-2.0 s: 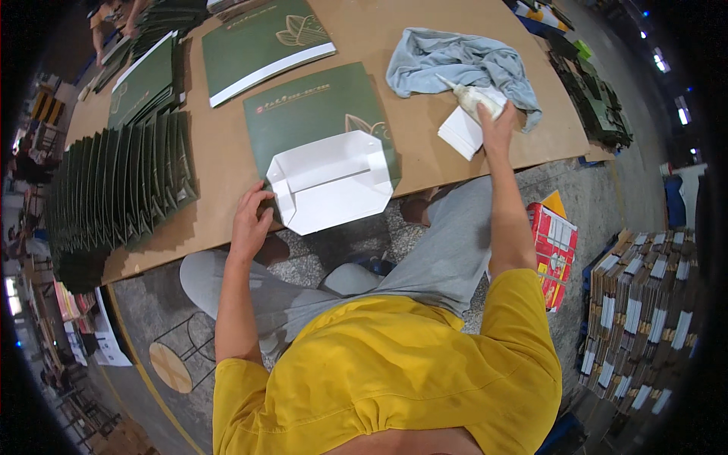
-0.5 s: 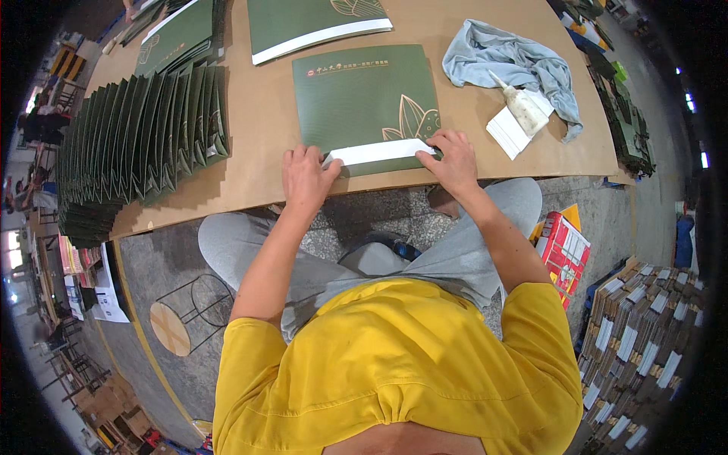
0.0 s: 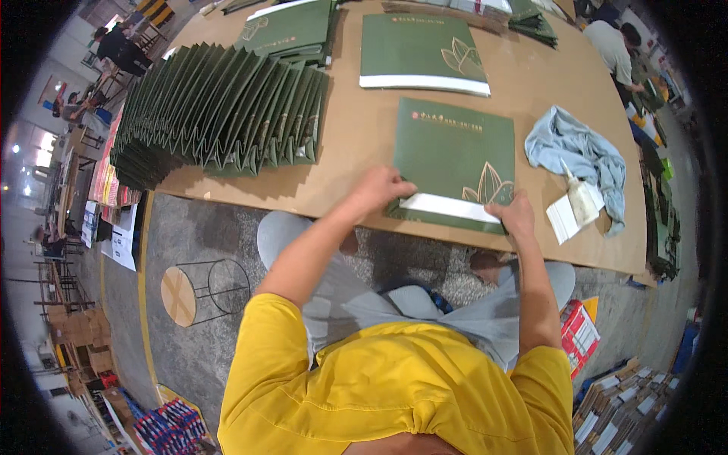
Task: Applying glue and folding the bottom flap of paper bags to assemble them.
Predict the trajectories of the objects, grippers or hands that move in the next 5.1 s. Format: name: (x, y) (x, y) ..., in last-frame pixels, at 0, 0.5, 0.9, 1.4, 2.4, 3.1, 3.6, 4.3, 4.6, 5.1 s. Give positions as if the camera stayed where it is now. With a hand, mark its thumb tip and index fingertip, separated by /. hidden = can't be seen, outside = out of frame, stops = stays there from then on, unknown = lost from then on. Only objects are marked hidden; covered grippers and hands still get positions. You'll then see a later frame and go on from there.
green paper bag: (453, 163) (430, 158) (332, 131) hidden hidden hidden hidden hidden hidden hidden
green paper bag: (422, 52) (422, 52) (422, 52) (420, 53) (474, 69) stops
row of folded green paper bags: (216, 111) (211, 113) (205, 118) (218, 116) (214, 117) (213, 129) (224, 133) (220, 131) (225, 132) (215, 125)
stack of flat green paper bags: (422, 56) (422, 56) (422, 56) (420, 56) (473, 72) stops
left hand: (400, 186)/(387, 174) (313, 126)/(313, 114) (301, 118)/(300, 109) (312, 124)/(311, 108) (411, 87)/(406, 63) (165, 91)/(133, 104) (179, 98)/(145, 102) (182, 109)/(144, 109) (177, 111)/(142, 112) (175, 107)/(149, 106)
right hand: (487, 208)/(509, 193) (470, 199)/(495, 180) (353, 165)/(379, 130) (411, 90)/(425, 72) (508, 95)/(522, 83) (177, 101)/(172, 74) (195, 114)/(190, 85) (230, 120)/(227, 89) (254, 101)/(255, 66) (287, 111)/(324, 87)

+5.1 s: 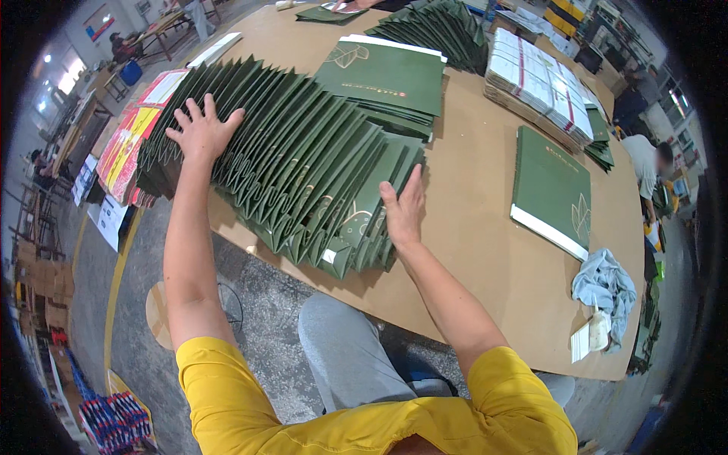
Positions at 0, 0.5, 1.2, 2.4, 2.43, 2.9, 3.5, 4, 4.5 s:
left hand: (238, 112)/(204, 94) (222, 108)/(196, 95) (441, 301)/(458, 275) (402, 375)/(381, 378) (403, 376)/(381, 379) (447, 397)/(423, 401) (511, 390)/(503, 385) (549, 300)/(553, 260) (563, 287)/(575, 271)
right hand: (382, 185)/(421, 167) (389, 189)/(423, 172) (537, 323)/(552, 307) (491, 363)/(489, 359) (492, 362)/(490, 358) (492, 403)/(491, 399) (576, 379)/(574, 380) (581, 301)/(589, 289) (595, 305)/(601, 297)

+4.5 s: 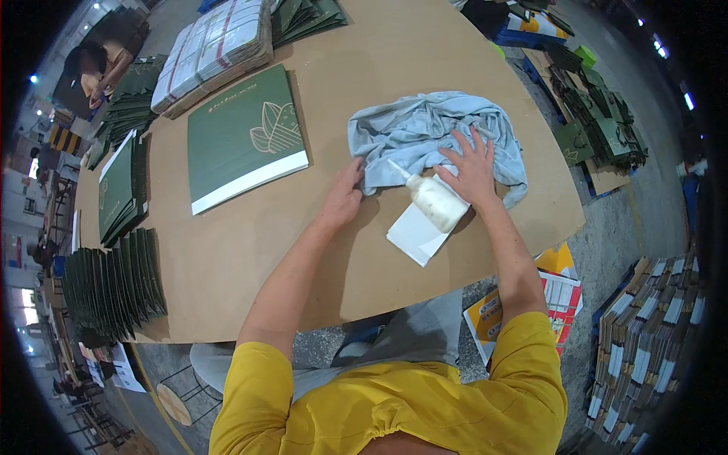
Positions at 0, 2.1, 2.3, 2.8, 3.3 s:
green paper bag: (245, 138) (242, 134) (237, 124) (203, 134) (310, 246)
stack of flat green paper bags: (246, 141) (246, 141) (246, 141) (231, 151) (252, 126)
white glue bottle: (435, 201) (490, 186) stops
light blue cloth: (435, 133) (482, 125) stops
stack of white cards: (421, 230) (476, 207) stops
left hand: (357, 191)/(363, 159) (229, 295)/(221, 287) (228, 279)/(223, 272) (239, 184)/(246, 176) (229, 229)/(220, 214)
right hand: (439, 169)/(444, 151) (281, 147)/(281, 143) (278, 153)/(279, 152) (243, 160)/(242, 157) (353, 318)/(351, 303)

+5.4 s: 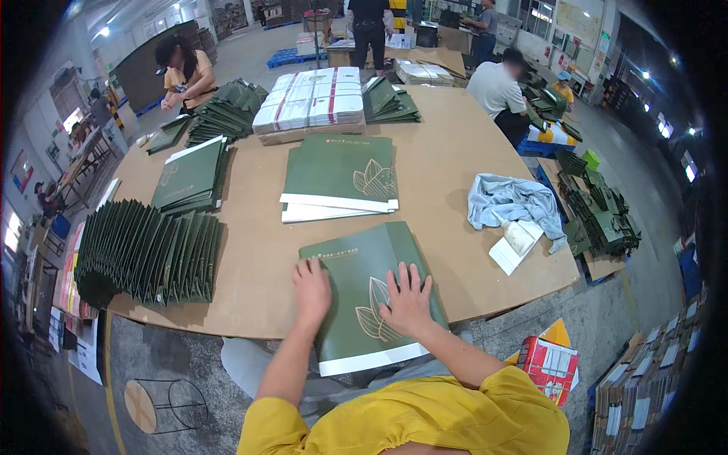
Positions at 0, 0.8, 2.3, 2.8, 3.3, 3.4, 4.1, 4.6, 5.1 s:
green paper bag: (371, 296) (392, 279) (396, 292) (384, 284) (374, 290) (374, 290) (372, 285) (382, 284) (385, 289)
left hand: (331, 274)/(313, 257) (363, 283)/(324, 271) (352, 287)/(356, 283) (334, 295)/(339, 290) (322, 279)/(325, 276) (321, 280)/(323, 275) (315, 269)/(307, 264) (326, 261)/(330, 271) (335, 255)/(327, 249)
right hand: (382, 306)/(392, 271) (423, 253)/(426, 227) (305, 233)/(325, 237) (295, 226)/(309, 227) (390, 262)/(409, 227) (390, 263)/(411, 230) (402, 250)/(422, 236) (418, 234)/(427, 237) (423, 240)/(426, 220)

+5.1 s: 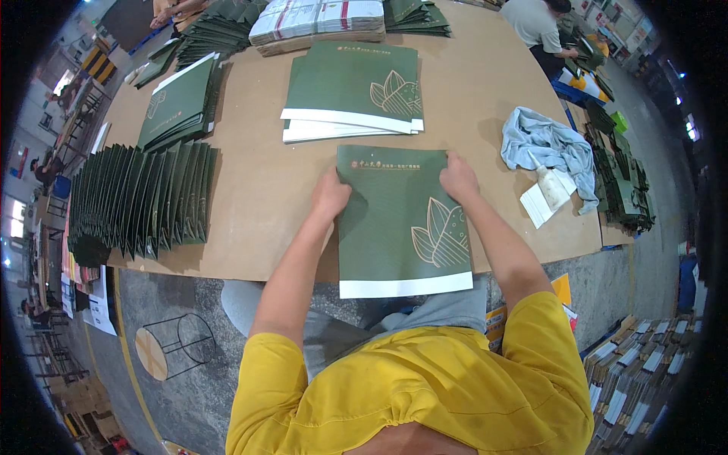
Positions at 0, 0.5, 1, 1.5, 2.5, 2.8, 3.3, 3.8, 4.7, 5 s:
green paper bag: (400, 220) (398, 205) (405, 204) (407, 220) (395, 205) (397, 208) (396, 209) (397, 208) (398, 207) (395, 192)
left hand: (347, 178)/(338, 171) (342, 144)/(334, 145) (345, 150)/(334, 149) (370, 167)/(347, 142) (355, 231)/(332, 205) (365, 242)/(349, 209) (320, 260)/(338, 245) (328, 261)/(341, 242) (331, 255)/(336, 244) (328, 242)/(330, 237)
right hand: (446, 169)/(452, 146) (433, 144)/(446, 140) (430, 139)/(441, 133) (418, 160)/(438, 141) (422, 224)/(446, 191) (428, 224)/(447, 193) (471, 253)/(456, 239) (470, 247)/(458, 241) (471, 239)/(460, 236) (467, 221)/(455, 223)

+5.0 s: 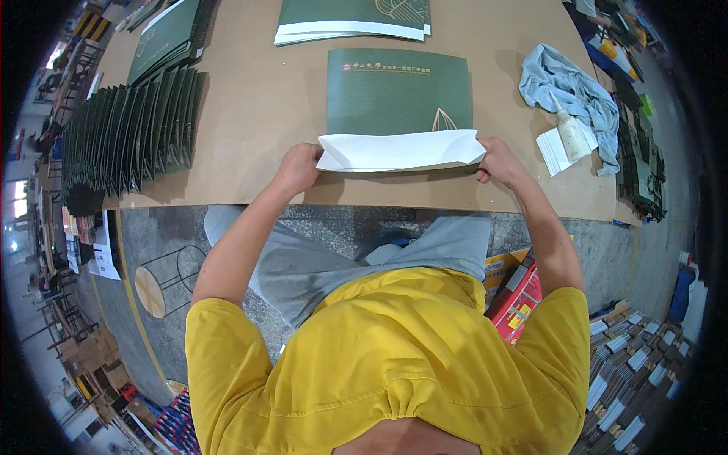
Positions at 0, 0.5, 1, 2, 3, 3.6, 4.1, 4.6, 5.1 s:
left hand: (321, 164)/(324, 159) (318, 165)/(322, 154) (326, 168)/(328, 161) (343, 154)/(337, 155) (453, 167)/(453, 159) (465, 166)/(461, 159) (434, 133)/(443, 138) (395, 124)/(405, 128) (386, 161)/(349, 128)
right hand: (477, 156)/(464, 156) (410, 114)/(397, 106) (351, 168)/(351, 165) (363, 198)/(355, 190) (487, 152)/(477, 168) (476, 149)/(479, 147) (445, 163)/(449, 158) (411, 156)/(425, 136) (402, 153)/(427, 124)

